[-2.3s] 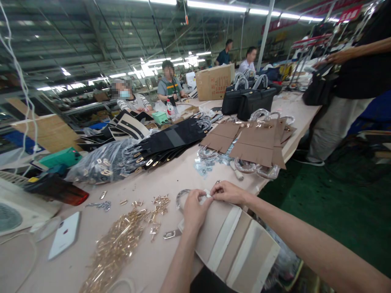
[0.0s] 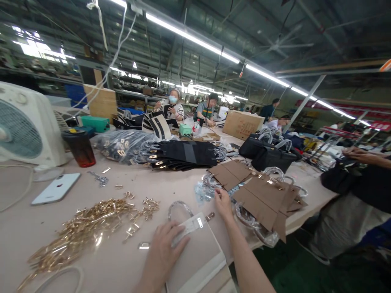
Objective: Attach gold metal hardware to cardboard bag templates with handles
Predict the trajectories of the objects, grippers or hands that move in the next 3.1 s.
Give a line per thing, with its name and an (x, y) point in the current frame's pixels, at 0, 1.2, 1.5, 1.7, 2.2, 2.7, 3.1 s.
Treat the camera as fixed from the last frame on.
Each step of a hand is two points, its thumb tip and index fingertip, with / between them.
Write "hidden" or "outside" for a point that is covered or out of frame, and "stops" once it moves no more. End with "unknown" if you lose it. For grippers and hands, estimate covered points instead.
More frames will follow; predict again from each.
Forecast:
beige bag panel with handle: (199, 265) (202, 284) (202, 286) (202, 285) (204, 281) (200, 280) (197, 278)
left hand: (185, 237)/(185, 228) (187, 243)/(186, 230) (187, 240)/(186, 229) (185, 237)/(186, 230) (183, 240)/(183, 228) (187, 238)/(186, 232) (192, 231)/(192, 226)
right hand: (216, 193)/(214, 191) (212, 200)/(213, 199) (214, 200)/(214, 199) (217, 199)/(215, 199) unknown

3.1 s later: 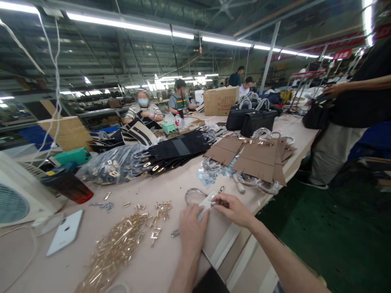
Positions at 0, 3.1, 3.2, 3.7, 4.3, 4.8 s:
beige bag panel with handle: (223, 244) hidden hidden hidden (226, 235) (224, 242)

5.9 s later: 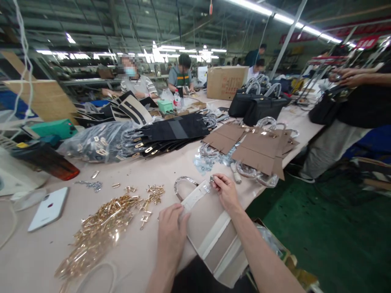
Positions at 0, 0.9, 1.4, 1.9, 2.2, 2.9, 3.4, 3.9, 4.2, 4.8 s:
beige bag panel with handle: (214, 230) (214, 224) (212, 222) (216, 224) (216, 226) (212, 232) (213, 232) (211, 230) (212, 228) (219, 222)
small pale blue protective film: hidden hidden hidden (201, 153) (199, 157) (181, 206) (181, 209) (180, 209) (182, 209) (186, 211)
right hand: (214, 178)/(214, 176) (217, 164)/(215, 161) (194, 164)/(194, 160) (199, 154)/(199, 155) (198, 158)/(198, 159) (182, 205)/(180, 207) (183, 207)/(179, 210) (183, 206)/(181, 207) (183, 207)/(182, 207) (215, 167)/(212, 164)

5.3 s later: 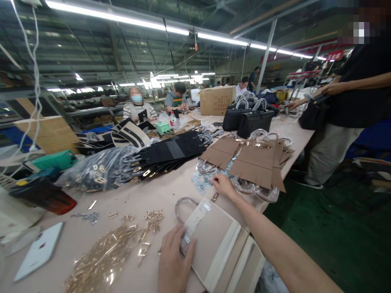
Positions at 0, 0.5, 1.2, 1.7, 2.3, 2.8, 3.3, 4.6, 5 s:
beige bag panel with handle: (220, 248) (220, 248) (218, 249) (221, 248) (219, 256) (219, 247) (222, 241) (219, 235) (220, 234)
left hand: (192, 239)/(187, 228) (191, 240)/(187, 228) (191, 239)/(186, 227) (191, 240)/(186, 228) (201, 224)/(198, 219) stops
right hand: (213, 181)/(213, 182) (209, 179)/(208, 180) (198, 187)/(199, 186) (204, 181)/(203, 181) (205, 206)/(206, 206) (218, 185)/(215, 183) (219, 181)/(217, 177) (219, 178)/(218, 173) (213, 182)/(213, 180)

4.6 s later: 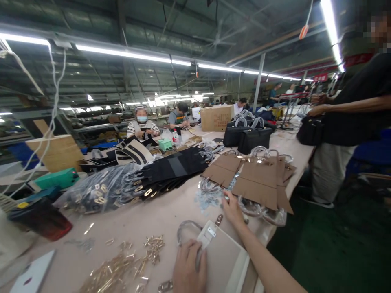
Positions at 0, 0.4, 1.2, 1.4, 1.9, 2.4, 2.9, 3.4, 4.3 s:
beige bag panel with handle: (226, 267) (226, 266) (231, 285) (228, 280) (226, 283) (222, 289) (222, 288) (227, 285) outside
small pale blue protective film: hidden hidden hidden (221, 195) (208, 228) (198, 249) (199, 250) (201, 250) hidden
left hand: (202, 251)/(201, 244) (204, 251)/(202, 244) (207, 254)/(201, 243) (207, 253)/(201, 243) (211, 255)/(200, 239) stops
right hand: (223, 198)/(221, 191) (216, 201)/(216, 199) (221, 196)/(219, 193) (221, 196)/(219, 194) (209, 228)/(208, 224) (201, 247)/(198, 247) (203, 245)/(198, 243) (226, 232)/(223, 223) outside

